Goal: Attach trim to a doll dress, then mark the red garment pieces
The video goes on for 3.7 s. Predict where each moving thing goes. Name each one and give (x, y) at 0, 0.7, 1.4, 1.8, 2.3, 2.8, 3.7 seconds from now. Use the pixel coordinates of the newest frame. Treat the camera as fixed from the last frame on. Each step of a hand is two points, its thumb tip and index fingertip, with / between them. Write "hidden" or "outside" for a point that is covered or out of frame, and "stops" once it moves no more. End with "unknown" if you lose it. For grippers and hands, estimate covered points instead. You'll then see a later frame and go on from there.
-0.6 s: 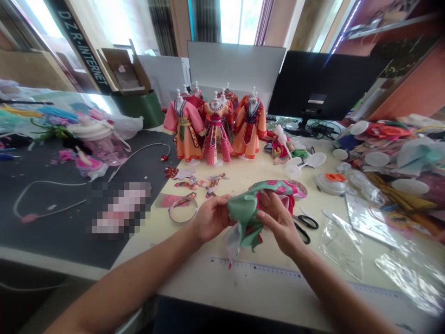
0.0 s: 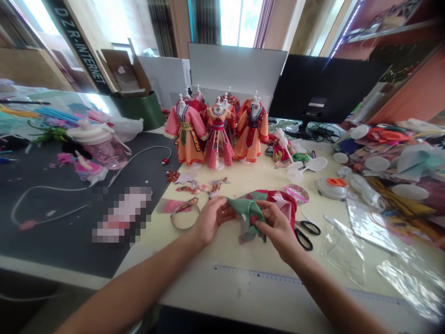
green doll garment with pink trim: (246, 212) (250, 212) (247, 209) (246, 213) (245, 211) (239, 211) (255, 248)
left hand: (229, 199)/(228, 200) (244, 216)/(243, 222) (229, 213)/(240, 214) (232, 222)/(240, 228) (228, 210)/(234, 209) (224, 210)/(229, 211) (232, 240)/(234, 242)
right hand: (253, 219)/(256, 205) (259, 219)/(264, 203) (269, 222)/(268, 205) (259, 231)/(253, 216) (256, 234)/(254, 239) (255, 245)/(248, 245) (265, 215)/(244, 218)

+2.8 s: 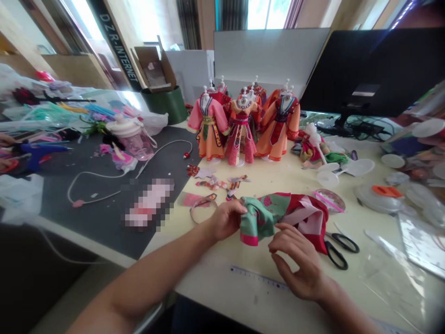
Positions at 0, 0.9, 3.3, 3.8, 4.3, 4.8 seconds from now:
green doll garment with pink trim: (261, 214) (280, 260) (318, 229) (339, 217) hidden (203, 242)
left hand: (245, 211)/(250, 213) (254, 246)/(255, 248) (270, 290)/(289, 266) (280, 222)/(275, 185) (271, 192)/(264, 175) (214, 191)/(213, 186)
right hand: (278, 254)/(271, 253) (294, 224)/(267, 223) unknown

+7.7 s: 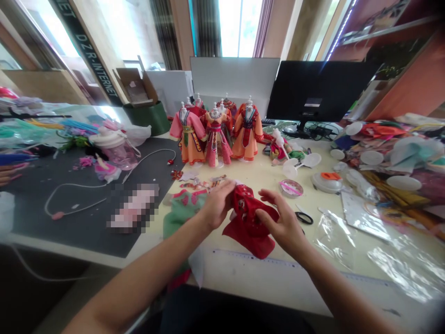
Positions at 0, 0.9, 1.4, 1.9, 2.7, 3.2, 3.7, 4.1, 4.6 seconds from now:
red satin garment piece: (250, 221) (260, 217) (255, 218) (252, 228) (254, 225) (268, 215) (268, 215) (275, 223) (272, 222)
left hand: (237, 182)/(236, 185) (236, 185)/(234, 191) (201, 161)/(209, 164) (228, 170)/(239, 172) (238, 152)/(244, 150) (215, 148)/(217, 145) (224, 156)/(219, 149) (266, 188)/(263, 186) (258, 183)/(256, 182)
right hand: (259, 210)/(260, 197) (292, 195)/(289, 199) (308, 239)/(305, 235) (263, 216)/(250, 202) (254, 185)/(249, 181) (268, 189)/(269, 188) (278, 185)/(271, 180) (271, 180)/(269, 177) (265, 187)/(266, 194)

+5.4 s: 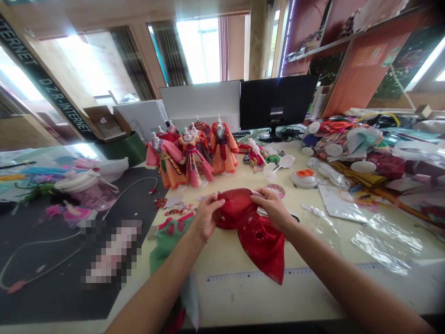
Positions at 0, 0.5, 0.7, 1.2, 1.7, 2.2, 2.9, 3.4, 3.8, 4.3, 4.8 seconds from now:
red satin garment piece: (252, 227) (241, 208) (240, 234) (242, 258) (241, 257) (241, 255) (241, 257) (241, 256) (240, 256) (241, 258) (240, 254)
left hand: (227, 200)/(221, 199) (209, 193)/(202, 174) (210, 196)/(207, 181) (239, 211)/(241, 212) (237, 215)/(243, 210) (236, 209)/(239, 212) (240, 216)/(244, 218) (238, 215)/(241, 219) (239, 218)/(242, 221) (237, 225)/(239, 230) (231, 215)/(229, 219)
right hand: (250, 196)/(251, 197) (261, 178)/(263, 191) (254, 182)/(254, 194) (242, 203)/(238, 202) (243, 215)/(241, 220) (245, 215)/(245, 223) (246, 220)/(241, 222) (244, 220)/(243, 226) (245, 222)/(241, 226) (243, 227)/(243, 235) (242, 223)/(244, 230)

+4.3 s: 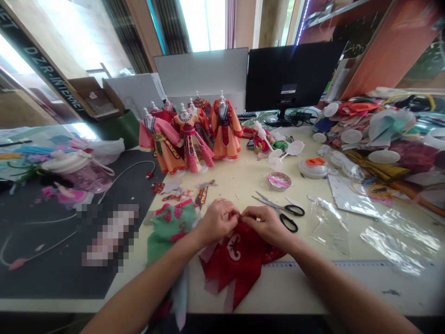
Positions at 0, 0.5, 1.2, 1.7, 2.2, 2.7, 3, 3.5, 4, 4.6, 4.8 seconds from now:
green doll garment with pink trim: (169, 236) (169, 236) (169, 236) (169, 236) (169, 236) (169, 236) (169, 236) (169, 236) (162, 240) (158, 239) (166, 237)
red satin garment piece: (240, 252) (239, 250) (233, 239) (215, 246) (242, 236) (238, 234) (237, 236) stops
left hand: (238, 216)/(239, 221) (231, 205)/(229, 209) (211, 177)/(213, 183) (187, 159)/(192, 163) (246, 172)/(238, 161) (213, 242)/(210, 236) (200, 241)/(202, 247) (153, 168)/(161, 164) (131, 134)/(140, 135) (86, 118)/(92, 115) (147, 157)/(153, 157)
right hand: (243, 218)/(244, 226) (243, 215)/(245, 221) (247, 213)/(246, 218) (252, 230)/(245, 228) (275, 217)/(273, 213) (250, 240)/(248, 246) (257, 236)/(256, 244) (253, 242)/(250, 253) (148, 292)/(154, 265) (159, 236)/(148, 228) (174, 221)/(158, 210)

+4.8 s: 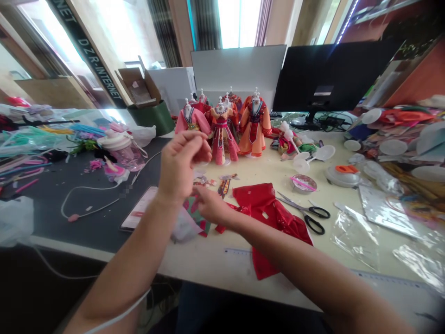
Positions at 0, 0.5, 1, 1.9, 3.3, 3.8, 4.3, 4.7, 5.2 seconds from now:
red satin garment piece: (267, 223) (271, 231) (271, 231) (269, 228) (268, 226) (265, 225) (266, 229) (264, 232) (264, 236)
left hand: (201, 139)/(206, 140) (248, 199)/(249, 200) (248, 204)/(246, 203) (248, 202)/(251, 196) (269, 252)/(276, 245) (266, 250)/(268, 249) (264, 250)/(265, 242) (275, 232)/(276, 225) (290, 223)/(286, 222)
right hand: (202, 203)/(189, 191) (255, 192)/(252, 194) (248, 192)/(248, 188) (303, 193)/(304, 199) (423, 316)/(437, 330) unknown

